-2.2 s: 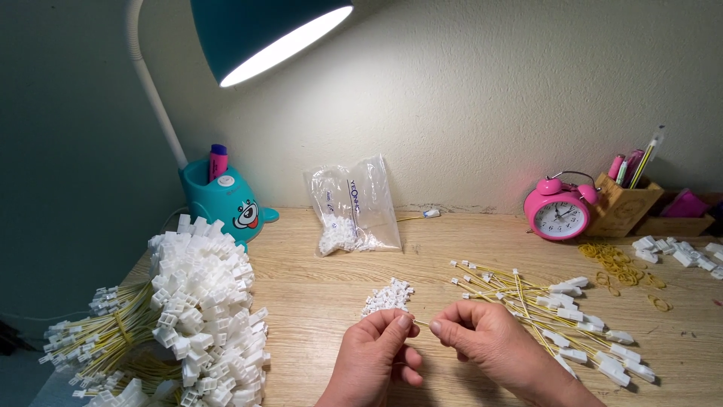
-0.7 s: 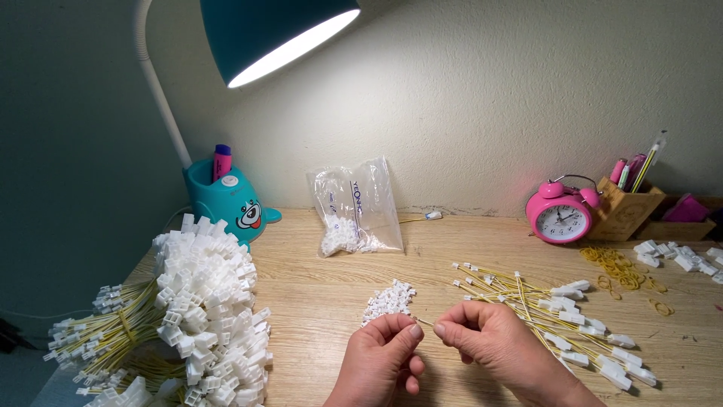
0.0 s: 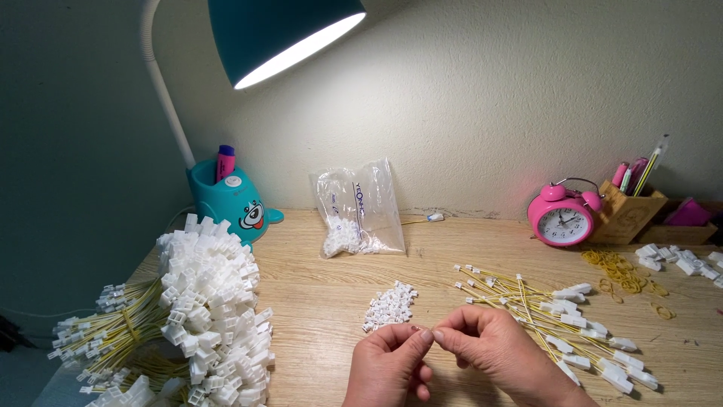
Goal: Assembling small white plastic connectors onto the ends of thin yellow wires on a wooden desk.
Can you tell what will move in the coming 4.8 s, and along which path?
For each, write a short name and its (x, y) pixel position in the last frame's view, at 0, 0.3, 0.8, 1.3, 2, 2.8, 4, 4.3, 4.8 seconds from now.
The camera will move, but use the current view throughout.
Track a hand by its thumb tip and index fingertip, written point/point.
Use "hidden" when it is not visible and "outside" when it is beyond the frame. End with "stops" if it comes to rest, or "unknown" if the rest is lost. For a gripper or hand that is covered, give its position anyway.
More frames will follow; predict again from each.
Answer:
yellow wire pair with white plug: (434, 333) (433, 331) (431, 331) (430, 334) (431, 332) (439, 320) (435, 325) (435, 325) (429, 341)
left hand: (432, 332)/(425, 338) (430, 331)/(425, 338) (430, 327)/(426, 337) (428, 329)/(421, 338) (429, 328)/(423, 340) (400, 326)/(394, 325) (386, 324)/(386, 331) (393, 319)/(392, 317) (399, 334)/(397, 322)
right hand: (433, 334)/(438, 343) (433, 332)/(436, 344) (433, 332)/(440, 343) (431, 336)/(436, 345) (432, 333)/(435, 346) (443, 321)/(450, 336) (438, 326)/(450, 342) (438, 327)/(446, 338) (431, 340)/(443, 354)

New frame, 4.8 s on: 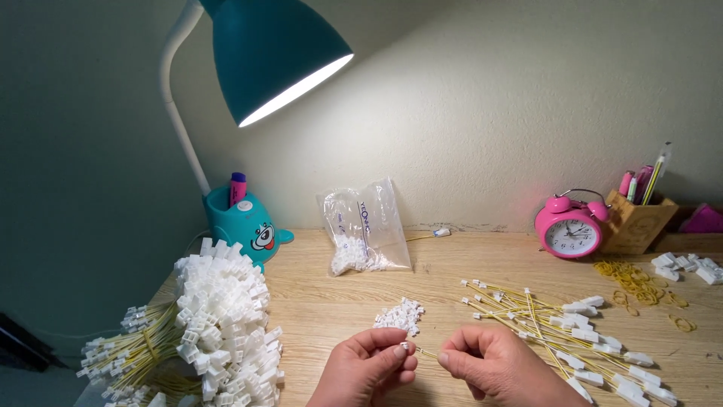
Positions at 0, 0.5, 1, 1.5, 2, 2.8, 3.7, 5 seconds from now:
yellow wire pair with white plug: (435, 357) (433, 364) (431, 364) (434, 362) (434, 367) (432, 368) (516, 351) (515, 357)
small white connector: (404, 345) (407, 351) (411, 355) (414, 356) (416, 361) (418, 366) (471, 330) (467, 338)
left hand: (405, 351)/(404, 338) (408, 356)/(410, 344) (409, 360)/(408, 348) (410, 357)/(413, 348) (413, 363)/(410, 349) (420, 367)/(413, 356) (394, 353)/(399, 342) (406, 345)/(413, 344)
right hand: (437, 356)/(450, 370) (438, 364)/(444, 374) (436, 363)/(444, 378) (439, 364)/(446, 376) (443, 369)/(448, 381) (441, 371)/(446, 382) (494, 337)/(497, 346) outside/(575, 403)

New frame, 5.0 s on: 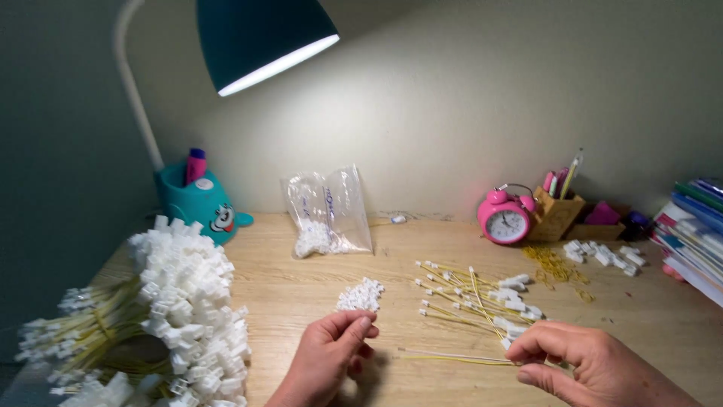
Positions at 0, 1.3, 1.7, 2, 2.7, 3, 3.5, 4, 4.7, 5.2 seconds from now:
yellow wire pair with white plug: (469, 358) (398, 336) (415, 331) (425, 321) (381, 338) (396, 332) (405, 346) (391, 340) (394, 347) (392, 347)
left hand: (370, 321)/(375, 321) (374, 326)/(375, 328) (361, 318)/(365, 320) (355, 314)/(354, 307) (402, 339)/(404, 350) (375, 319)/(375, 331) (379, 324)/(377, 339) (388, 330)/(381, 345) (389, 333)/(387, 342) (388, 334)/(380, 346)
right hand: (521, 371)/(509, 361) (407, 346)/(406, 327) (438, 358)/(431, 329) (460, 332)/(448, 330) (417, 362)/(413, 337) (433, 358)/(430, 334) (425, 360)/(422, 325) (392, 343)/(391, 345) (396, 348)/(398, 354) (395, 349)/(396, 354)

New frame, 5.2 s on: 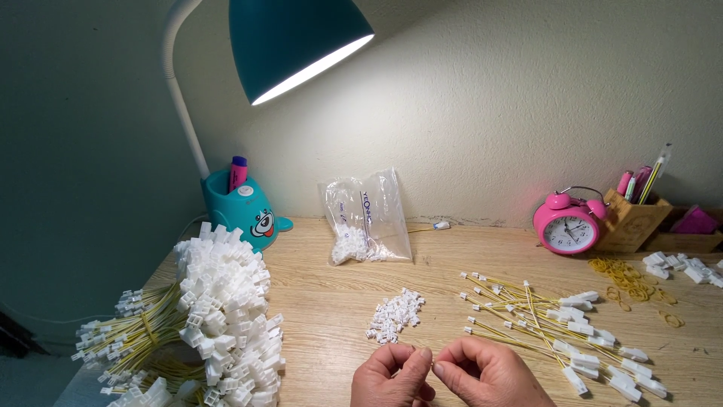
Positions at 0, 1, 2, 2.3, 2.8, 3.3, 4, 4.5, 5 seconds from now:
yellow wire pair with white plug: (433, 364) (438, 357) (437, 359) (437, 361) (435, 358) (436, 360) (444, 348) stops
left hand: (429, 349)/(420, 362) (435, 356)/(423, 354) (433, 352)/(426, 358) (433, 351)/(425, 361) (430, 350)/(428, 360) (433, 360)/(426, 360) (395, 341)/(395, 343) (384, 344)/(385, 351) (384, 347)/(388, 354)
right hand: (437, 366)/(437, 372) (443, 359)/(442, 365) (441, 362)/(450, 376) (440, 363)/(446, 374) (438, 359)/(436, 366) (438, 362)/(443, 373) (449, 349)/(457, 366) (446, 352)/(458, 367) (445, 354)/(457, 369)

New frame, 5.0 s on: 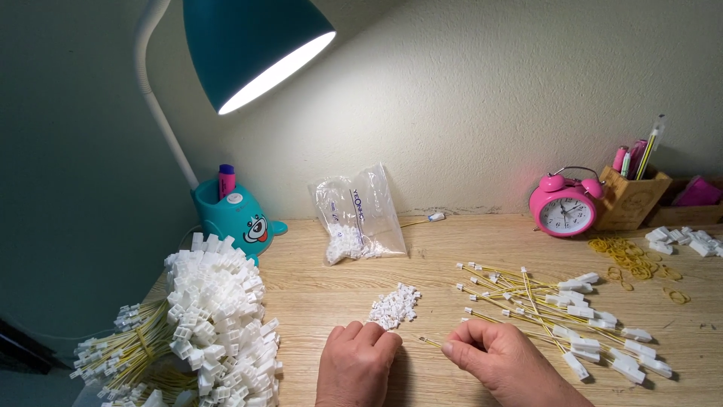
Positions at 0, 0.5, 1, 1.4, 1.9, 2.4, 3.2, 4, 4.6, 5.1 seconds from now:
small white connector: hidden hidden (402, 336) (405, 337) (409, 339) (413, 342) (414, 343) (416, 346) stops
left hand: (382, 344)/(386, 350) (374, 351)/(375, 358) (401, 335)/(408, 324) (403, 338)/(405, 329) (408, 340)/(408, 329) (409, 342)/(413, 333) (412, 345)/(413, 335) (412, 349)/(413, 338) (413, 353)/(414, 343) (418, 353)/(418, 344)
right hand: (443, 347)/(456, 362) (447, 348)/(454, 362) (444, 352)/(454, 365) (442, 357)/(446, 367) (441, 358)/(448, 368) (443, 356)/(449, 365) (445, 355)/(452, 365) (447, 356)/(455, 369) stops

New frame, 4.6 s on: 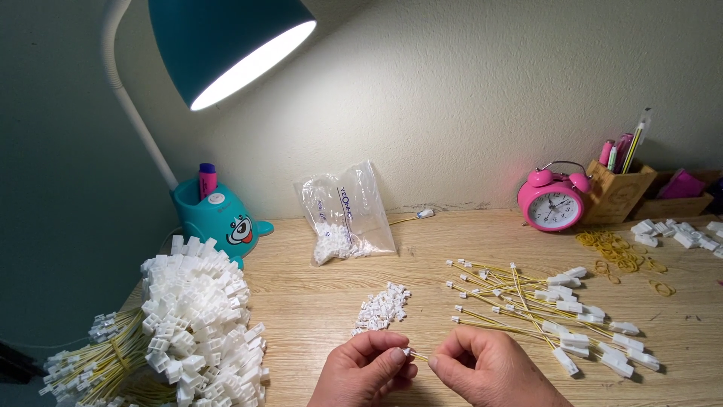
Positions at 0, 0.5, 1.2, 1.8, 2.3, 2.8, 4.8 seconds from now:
yellow wire pair with white plug: (425, 358) (424, 358) (424, 359) (450, 347) (513, 351) stops
small white connector: (407, 352) (409, 351) (412, 353) (414, 347) (456, 326) stops
yellow wire pair with white plug: hidden hidden hidden hidden outside (504, 365) (460, 380)
left hand: (401, 354)/(403, 343) (407, 354)/(407, 345) (409, 354)/(409, 346) (409, 353)/(409, 343) (425, 379)/(431, 364) (426, 366)/(427, 344) (425, 351)/(423, 362)
right hand: (436, 362)/(448, 373) (435, 362)/(447, 374) (432, 362)/(441, 372) (452, 353)/(457, 361) outside outside unknown

